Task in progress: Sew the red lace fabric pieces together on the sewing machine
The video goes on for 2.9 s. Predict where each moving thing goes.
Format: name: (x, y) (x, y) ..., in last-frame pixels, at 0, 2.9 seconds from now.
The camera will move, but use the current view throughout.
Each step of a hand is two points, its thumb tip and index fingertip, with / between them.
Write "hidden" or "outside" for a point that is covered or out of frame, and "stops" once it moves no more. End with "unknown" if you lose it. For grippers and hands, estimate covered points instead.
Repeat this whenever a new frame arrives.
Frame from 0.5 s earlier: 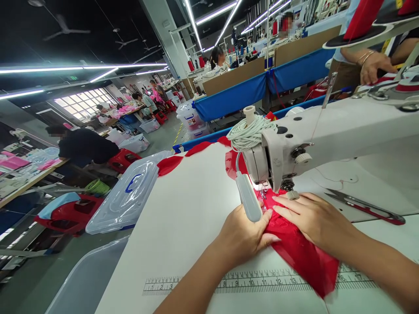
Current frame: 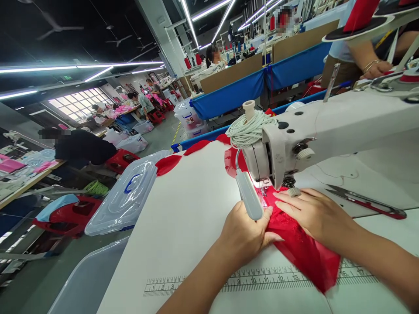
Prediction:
red lace fabric piece: (301, 242) (292, 233)
left hand: (285, 238)/(268, 209) (264, 228)/(262, 230)

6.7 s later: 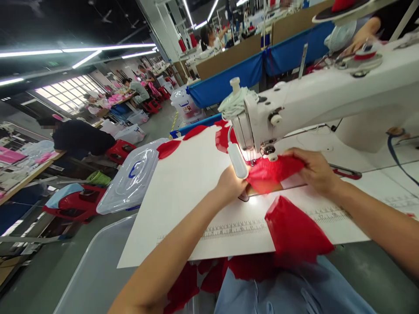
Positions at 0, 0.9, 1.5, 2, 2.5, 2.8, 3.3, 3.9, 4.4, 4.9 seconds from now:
red lace fabric piece: (272, 171) (269, 190) (270, 194) (271, 194) (270, 191) (271, 192) (272, 194) (274, 194) (273, 193) (272, 191)
left hand: (247, 176)/(247, 185) (261, 195)/(258, 183) (273, 212)/(259, 179) (273, 211)/(260, 179) (268, 203)/(258, 177) (267, 201)/(257, 176) (271, 204)/(258, 181) (273, 208)/(259, 179) (271, 204)/(258, 177) (268, 199)/(256, 174)
right hand: (285, 164)/(282, 163) (271, 175)/(272, 184) (272, 172)/(276, 183) (275, 171)/(278, 183) unknown

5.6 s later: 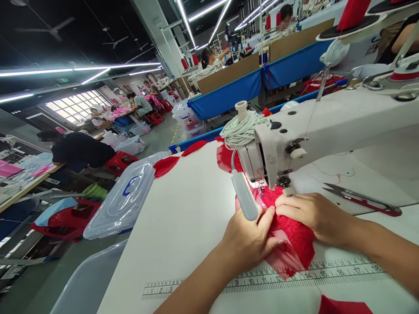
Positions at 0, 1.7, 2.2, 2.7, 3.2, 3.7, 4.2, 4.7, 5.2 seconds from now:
red lace fabric piece: (288, 234) (285, 200) (286, 201) (284, 221) (283, 224) (284, 228) stops
left hand: (289, 242)/(273, 210) (261, 216)/(254, 215) (260, 208)/(256, 214) (256, 210)/(261, 224) (271, 236)/(270, 217) (296, 262)/(267, 209) (298, 263)/(270, 210) (291, 253)/(268, 208) (299, 261)/(270, 207)

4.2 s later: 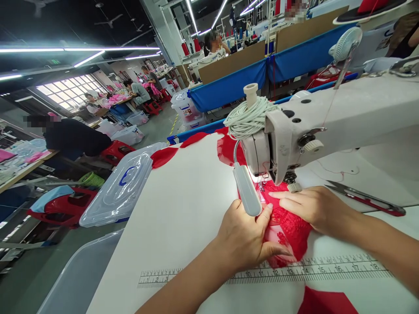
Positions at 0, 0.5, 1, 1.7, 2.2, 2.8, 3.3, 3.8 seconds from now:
left hand: (298, 259)/(270, 205) (292, 249)/(268, 203) (299, 257)/(270, 203) (299, 256)/(270, 205) (297, 254)/(268, 202) (296, 252)/(271, 208) (299, 250)/(272, 208) (294, 243)/(271, 205)
right hand: (291, 202)/(290, 214) (292, 199)/(292, 211) (292, 202)/(285, 212) (294, 204)/(285, 211) (286, 212)/(285, 212) (295, 210)/(283, 215) unknown

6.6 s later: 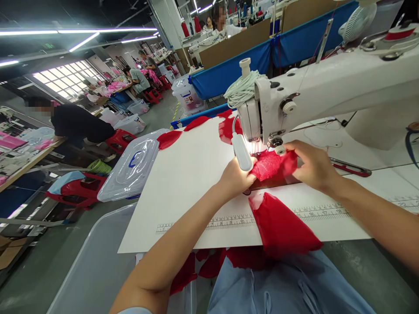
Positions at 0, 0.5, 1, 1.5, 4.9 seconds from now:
red lace fabric piece: (273, 166) (271, 166) (271, 165) (271, 166) (266, 174)
left hand: (251, 174)/(250, 174) (254, 169)/(257, 172) (262, 173)/(255, 174) (262, 176)/(250, 172) (273, 200)/(260, 171)
right hand: (288, 164)/(276, 159) (279, 167)/(275, 175) (278, 167)/(276, 172) (277, 165)/(273, 169) unknown

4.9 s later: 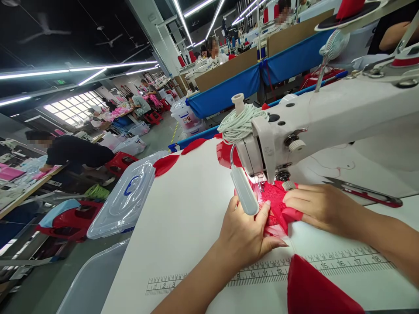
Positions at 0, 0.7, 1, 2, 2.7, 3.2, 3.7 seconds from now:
red lace fabric piece: (276, 207) (276, 206) (275, 205) (273, 200) (273, 199) (269, 191) (269, 194)
left hand: (290, 245)/(268, 202) (296, 248)/(269, 203) (293, 246)/(267, 202) (296, 253)/(268, 202) (258, 212)/(262, 221) (259, 205)/(267, 197) (265, 205)/(269, 208)

